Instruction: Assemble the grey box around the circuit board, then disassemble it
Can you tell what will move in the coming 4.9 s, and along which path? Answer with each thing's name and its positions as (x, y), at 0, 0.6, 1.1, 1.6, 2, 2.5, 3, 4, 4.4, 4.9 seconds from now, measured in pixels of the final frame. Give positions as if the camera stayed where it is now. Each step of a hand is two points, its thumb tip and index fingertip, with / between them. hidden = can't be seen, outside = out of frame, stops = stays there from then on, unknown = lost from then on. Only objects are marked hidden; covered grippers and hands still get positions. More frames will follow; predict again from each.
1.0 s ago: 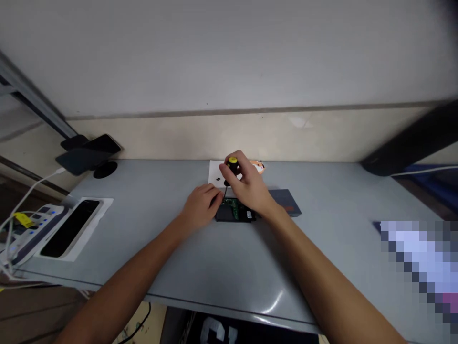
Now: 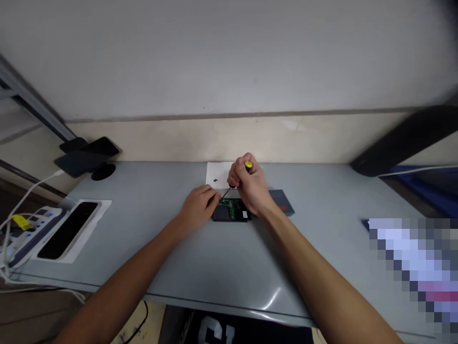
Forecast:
right hand: (240, 156)/(243, 169) (248, 151)/(236, 164) (237, 156)/(238, 164) (231, 162)/(239, 166) (240, 155)/(235, 165) (242, 152)/(232, 161) (251, 150)/(234, 156) (249, 150)/(232, 159) (240, 156)/(241, 167) (233, 162)/(228, 167)

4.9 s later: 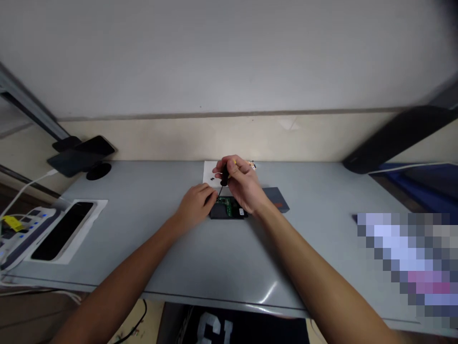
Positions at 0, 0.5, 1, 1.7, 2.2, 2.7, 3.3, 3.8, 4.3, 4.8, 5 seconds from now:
black and yellow screwdriver: (225, 180) (226, 179) (289, 178) (275, 207) (272, 198) (258, 209) (277, 171) (242, 175) (246, 175) (248, 174) (252, 172)
box base with green circuit board: (228, 207) (227, 208) (228, 207) (230, 207) (229, 206) (222, 208) hidden hidden hidden (237, 202) (235, 199)
grey vented box cover: (273, 199) (273, 199) (273, 199) (256, 205) (252, 203) (241, 208) (237, 206) (238, 203) (236, 198) (236, 195) (235, 191)
left hand: (217, 194)/(215, 201) (217, 194)/(216, 201) (220, 208)/(223, 193) (222, 225)/(221, 199) (222, 224)/(221, 198) (224, 225)/(223, 197) (227, 231)/(229, 195) (226, 209)/(229, 196) (223, 196)/(227, 196) (222, 192)/(225, 196) (220, 189)/(223, 196)
right hand: (229, 161)/(225, 165) (228, 157)/(227, 168) (259, 185)/(270, 176) (263, 215)/(251, 200) (263, 210)/(251, 199) (253, 222)/(242, 206) (291, 142)/(274, 146) (250, 167)/(242, 173) (255, 165)/(245, 173) (259, 163)/(249, 173) (269, 158)/(255, 170)

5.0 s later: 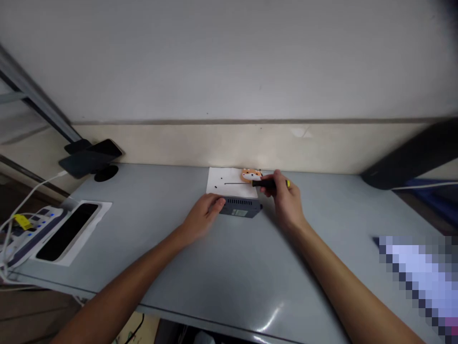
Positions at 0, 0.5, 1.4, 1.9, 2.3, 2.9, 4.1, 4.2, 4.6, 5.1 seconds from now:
black and yellow screwdriver: (258, 183) (260, 192) (262, 191) (263, 190) (263, 190) (246, 184) (278, 189) stops
small black screw: (222, 178) (222, 178) (222, 178) (222, 178) (222, 178) (221, 179) (245, 199) (244, 201) (245, 201) hidden
left hand: (224, 200)/(227, 206) (218, 201)/(223, 194) (223, 205)/(226, 202) (223, 205)/(227, 202) (222, 205)/(226, 205) (218, 205)/(224, 204) (233, 206)/(238, 201) (233, 205)/(237, 202) (233, 205)/(237, 201) (236, 210)/(244, 206)
right hand: (277, 170)/(262, 181) (272, 174)/(262, 186) (274, 174)/(265, 187) (274, 174)/(265, 185) (276, 172)/(266, 185) (250, 182)/(244, 181) (289, 172)/(283, 182) (290, 172)/(284, 183) (291, 172)/(283, 183) (293, 172)/(283, 183)

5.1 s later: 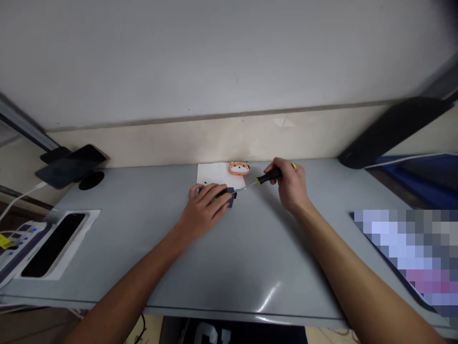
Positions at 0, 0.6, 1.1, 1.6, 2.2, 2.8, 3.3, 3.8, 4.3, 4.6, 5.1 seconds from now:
black and yellow screwdriver: (265, 178) (268, 180) (274, 177) (273, 177) (268, 179) (263, 174) (234, 182) (232, 183) (232, 183) stops
box base with green circuit board: (229, 203) (229, 202) (229, 203) (229, 204) (218, 202) (223, 205) (227, 208) (229, 210) (231, 208) hidden hidden
grey vented box cover: (226, 192) (225, 192) (224, 193) (224, 193) (218, 193) (222, 192) (226, 196) (230, 220) (234, 217) (231, 207) (227, 201)
left hand: (225, 202)/(232, 197) (224, 201)/(232, 195) (221, 199)/(232, 196) (221, 200)/(232, 198) (202, 200)/(208, 191) (208, 199)/(207, 196) (212, 200)/(212, 198) (219, 233)/(227, 204) (219, 223)/(222, 208) (216, 209)/(222, 205) (203, 191)/(207, 189)
right hand: (275, 159)/(267, 172) (278, 158)/(270, 175) (290, 152)/(278, 173) (289, 155)/(278, 174) (281, 162)/(271, 174) (275, 160)/(265, 170) (241, 174)/(235, 179) (238, 177)/(232, 180) (239, 177)/(232, 179) (241, 174)/(234, 178) (242, 173)/(235, 178)

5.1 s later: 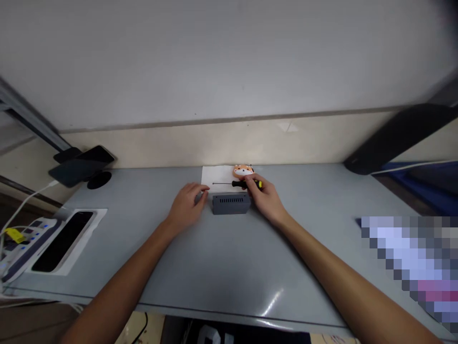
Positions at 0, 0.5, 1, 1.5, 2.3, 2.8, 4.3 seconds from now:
black and yellow screwdriver: (239, 183) (236, 185) (237, 184) (241, 182) (240, 185) (241, 185) (251, 180)
left hand: (207, 193)/(211, 191) (207, 189)/(208, 185) (206, 188)/(208, 186) (209, 186)/(211, 184) (210, 188)/(211, 186) (211, 190)/(215, 187) (207, 201)/(217, 201)
right hand: (246, 176)/(239, 181) (245, 176)/(238, 182) (248, 175)/(239, 181) (252, 173)/(243, 181) (249, 175)/(243, 183) (251, 173)/(243, 181) (263, 166)/(254, 177)

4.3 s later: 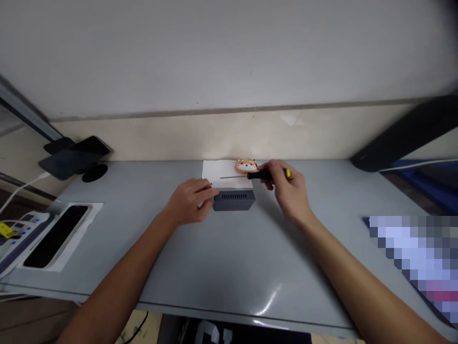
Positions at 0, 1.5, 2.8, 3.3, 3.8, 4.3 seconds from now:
black and yellow screwdriver: (255, 176) (269, 177) (266, 177) (267, 177) (268, 178) (274, 174)
grey vented box cover: (233, 200) (222, 197) (223, 197) (224, 198) (223, 198) (229, 201)
left hand: (207, 197)/(218, 197) (220, 197)/(227, 192) (223, 199)/(233, 189) (222, 200)/(233, 192) (222, 199)/(232, 190) (227, 202)/(241, 193)
right hand: (269, 160)/(258, 173) (284, 158)/(275, 170) (280, 161)/(270, 171) (279, 162)/(272, 171) (281, 160)/(273, 171) (288, 158)/(279, 169)

